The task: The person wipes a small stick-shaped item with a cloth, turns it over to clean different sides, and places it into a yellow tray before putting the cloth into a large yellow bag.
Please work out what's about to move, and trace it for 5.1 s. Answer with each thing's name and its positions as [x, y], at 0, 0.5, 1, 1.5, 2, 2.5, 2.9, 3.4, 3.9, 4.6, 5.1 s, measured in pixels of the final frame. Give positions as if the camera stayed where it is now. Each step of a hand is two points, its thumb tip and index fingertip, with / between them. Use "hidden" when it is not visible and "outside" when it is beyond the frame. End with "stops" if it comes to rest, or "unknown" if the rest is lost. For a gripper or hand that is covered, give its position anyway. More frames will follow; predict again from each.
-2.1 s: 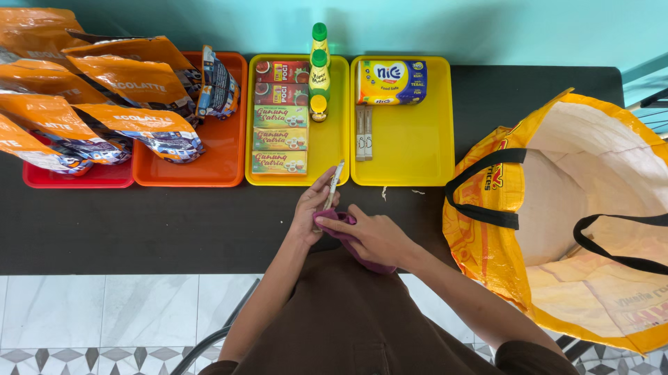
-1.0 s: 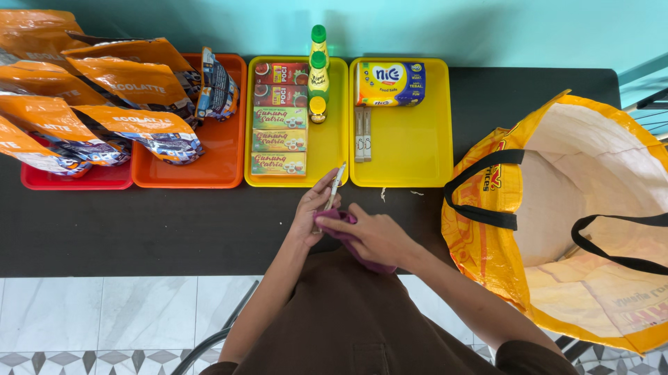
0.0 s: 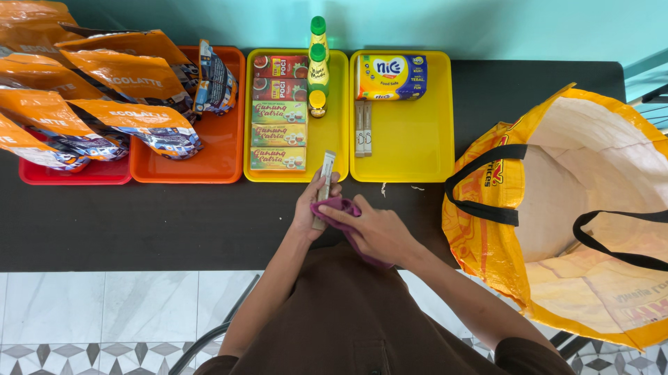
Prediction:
purple cloth: [349, 227] [360, 216] [359, 224] [359, 225] [361, 222] [369, 205] [371, 199] [371, 197] [371, 198] [371, 199] [371, 205]
left hand: [323, 177]/[330, 166] [297, 169]/[345, 161] [288, 165]/[337, 154] [290, 168]/[335, 155] [291, 169]/[337, 159] [329, 185]/[342, 162] [343, 200]/[346, 165] [343, 203]/[346, 167] [343, 203]/[347, 167] [340, 204]/[344, 168] [337, 189]/[343, 159]
right hand: [347, 229]/[322, 207] [353, 212]/[329, 187] [354, 220]/[329, 197] [354, 220]/[329, 198] [356, 217]/[329, 194] [364, 197]/[338, 172] [370, 193]/[349, 157] [368, 192]/[354, 153] [369, 193]/[353, 156] [371, 194]/[352, 161] [369, 198]/[350, 165]

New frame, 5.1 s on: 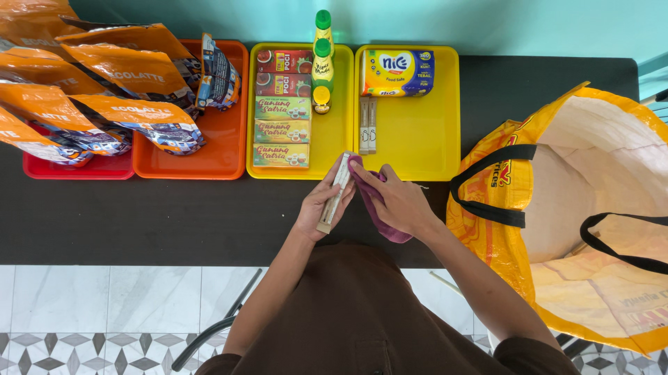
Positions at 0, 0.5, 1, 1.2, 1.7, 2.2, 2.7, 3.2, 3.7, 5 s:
white and tan stick sachet: [337, 192] [338, 188] [335, 181] [335, 177] [337, 189] [332, 177] [334, 176] [336, 179] [338, 189] [342, 196]
purple cloth: [374, 203] [370, 208] [357, 234] [356, 231] [372, 194] [363, 207] [365, 199] [358, 198] [359, 197] [370, 187]
left hand: [340, 187]/[346, 156] [338, 185]/[344, 155] [290, 161]/[330, 143] [289, 159]/[331, 141] [329, 171]/[348, 158] [325, 164]/[334, 157] [329, 167]/[341, 156] [331, 166]/[346, 156] [337, 178]/[346, 166] [342, 180]/[349, 171]
right hand: [371, 195]/[353, 162] [369, 204]/[348, 171] [352, 231]/[327, 207] [352, 229]/[326, 206] [368, 184]/[350, 153] [363, 205]/[338, 180] [365, 195]/[346, 166] [359, 203]/[334, 183] [362, 202]/[339, 178] [372, 180]/[350, 152]

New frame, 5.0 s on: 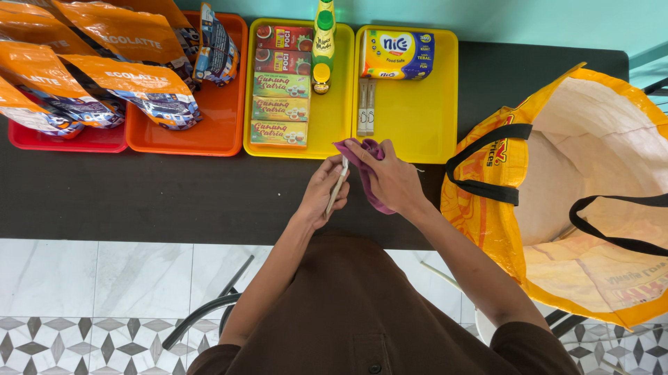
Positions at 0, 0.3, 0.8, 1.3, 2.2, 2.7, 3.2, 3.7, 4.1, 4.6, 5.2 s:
white and tan stick sachet: [338, 185] [334, 171] [337, 176] [336, 175] [328, 167] [326, 163] [334, 171] [340, 174] [342, 173] [346, 173] [349, 177]
purple cloth: [367, 176] [359, 190] [365, 176] [363, 179] [351, 209] [348, 215] [357, 214] [359, 214] [364, 204] [369, 192] [371, 188]
left hand: [339, 169]/[346, 161] [327, 156]/[336, 145] [334, 160]/[343, 145] [332, 159]/[343, 147] [321, 152]/[324, 135] [295, 145]/[316, 139] [288, 151]/[321, 135] [287, 158]/[324, 135] [288, 156]/[326, 133] [291, 156]/[326, 132] [349, 191]/[336, 138]
right hand: [370, 170]/[349, 140] [360, 190]/[335, 164] [368, 171]/[350, 136] [367, 176]/[347, 140] [350, 206]/[325, 179] [348, 214]/[319, 192] [354, 209]/[329, 183] [359, 209]/[337, 183] [361, 196]/[341, 171] [368, 185]/[353, 154] [373, 184]/[360, 151]

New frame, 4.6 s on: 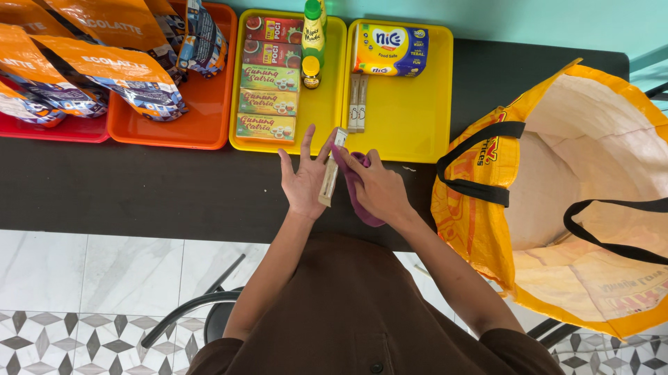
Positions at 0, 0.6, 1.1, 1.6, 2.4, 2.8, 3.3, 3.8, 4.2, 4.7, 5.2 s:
purple cloth: [356, 187] [359, 183] [361, 180] [345, 212] [355, 191] [346, 213] [350, 203] [355, 184] [346, 212] [345, 205] [358, 176]
left hand: [277, 149]/[313, 126] [336, 186]/[324, 132] [335, 185]/[326, 135] [289, 147]/[309, 128] [317, 167]/[317, 129] [288, 150]/[307, 124] [280, 148]/[307, 124] [287, 144]/[315, 122] [282, 143]/[312, 123] [275, 139]/[308, 114] [338, 171]/[319, 122]
right hand: [356, 181]/[341, 148] [361, 180]/[347, 145] [363, 173]/[352, 137] [341, 211]/[316, 190] [354, 186]/[336, 154] [341, 209]/[319, 186] [344, 198]/[326, 169] [354, 177]/[338, 147] [341, 208]/[320, 185] [341, 202]/[318, 175] [357, 167]/[344, 136]

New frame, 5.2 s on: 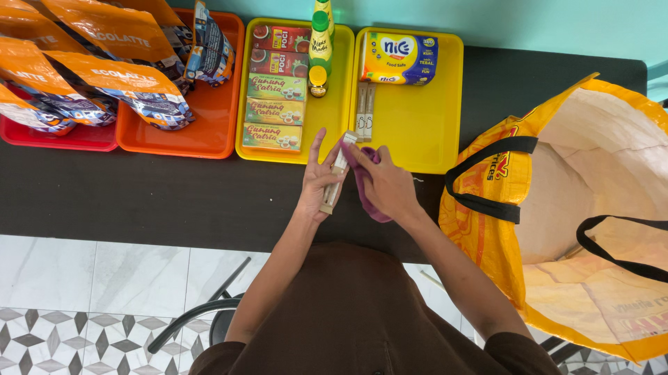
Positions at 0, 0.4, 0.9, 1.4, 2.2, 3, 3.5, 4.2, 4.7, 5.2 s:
white and tan stick sachet: [338, 174] [338, 174] [333, 174] [332, 166] [335, 172] [340, 178] [340, 185] [338, 190] [342, 186] [334, 183]
purple cloth: [363, 183] [364, 183] [355, 204] [349, 210] [356, 198] [376, 173] [363, 191] [365, 188] [363, 194] [355, 221]
left hand: [342, 179]/[324, 129] [342, 181]/[327, 131] [284, 154]/[315, 132] [277, 145]/[312, 122] [284, 150]/[319, 129] [346, 170]/[336, 148] [339, 162]/[351, 155] [340, 167]/[350, 162] [333, 171]/[347, 152] [327, 164]/[331, 147]
right hand: [362, 174]/[349, 144] [363, 176]/[349, 142] [351, 201]/[330, 176] [343, 205]/[320, 184] [352, 189]/[335, 162] [377, 167]/[370, 131] [366, 186]/[353, 149] [366, 183]/[348, 154] [363, 188]/[350, 155] [354, 217]/[332, 192]

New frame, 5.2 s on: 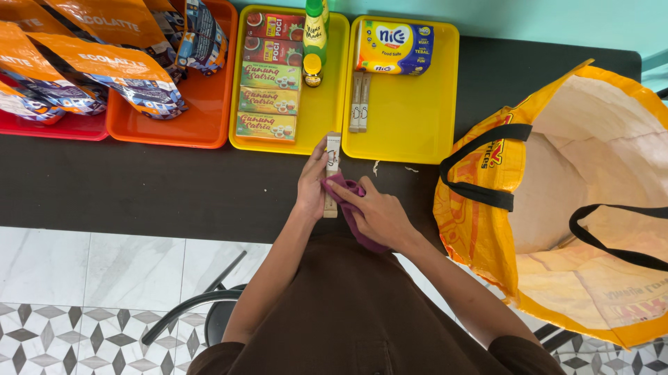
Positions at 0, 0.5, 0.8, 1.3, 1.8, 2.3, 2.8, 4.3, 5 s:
white and tan stick sachet: [332, 175] [333, 174] [333, 172] [338, 172] [338, 174] [320, 160] [336, 156] [353, 151] [355, 162]
purple cloth: [353, 211] [350, 221] [352, 220] [354, 220] [355, 222] [362, 222] [361, 218] [356, 199] [370, 189]
left hand: [325, 156]/[329, 138] [326, 154]/[330, 136] [326, 152]/[329, 136] [331, 153]/[333, 135] [333, 155]/[337, 138] [307, 146]/[306, 132] [319, 154]/[309, 144] [335, 183]/[334, 157] [339, 190]/[339, 164]
right hand: [352, 208]/[330, 183] [348, 216]/[328, 190] [353, 214]/[332, 190] [355, 215]/[335, 189] [354, 215]/[336, 190] [364, 220]/[356, 186] [362, 196]/[372, 174] [358, 197]/[342, 166] [370, 183]/[364, 151]

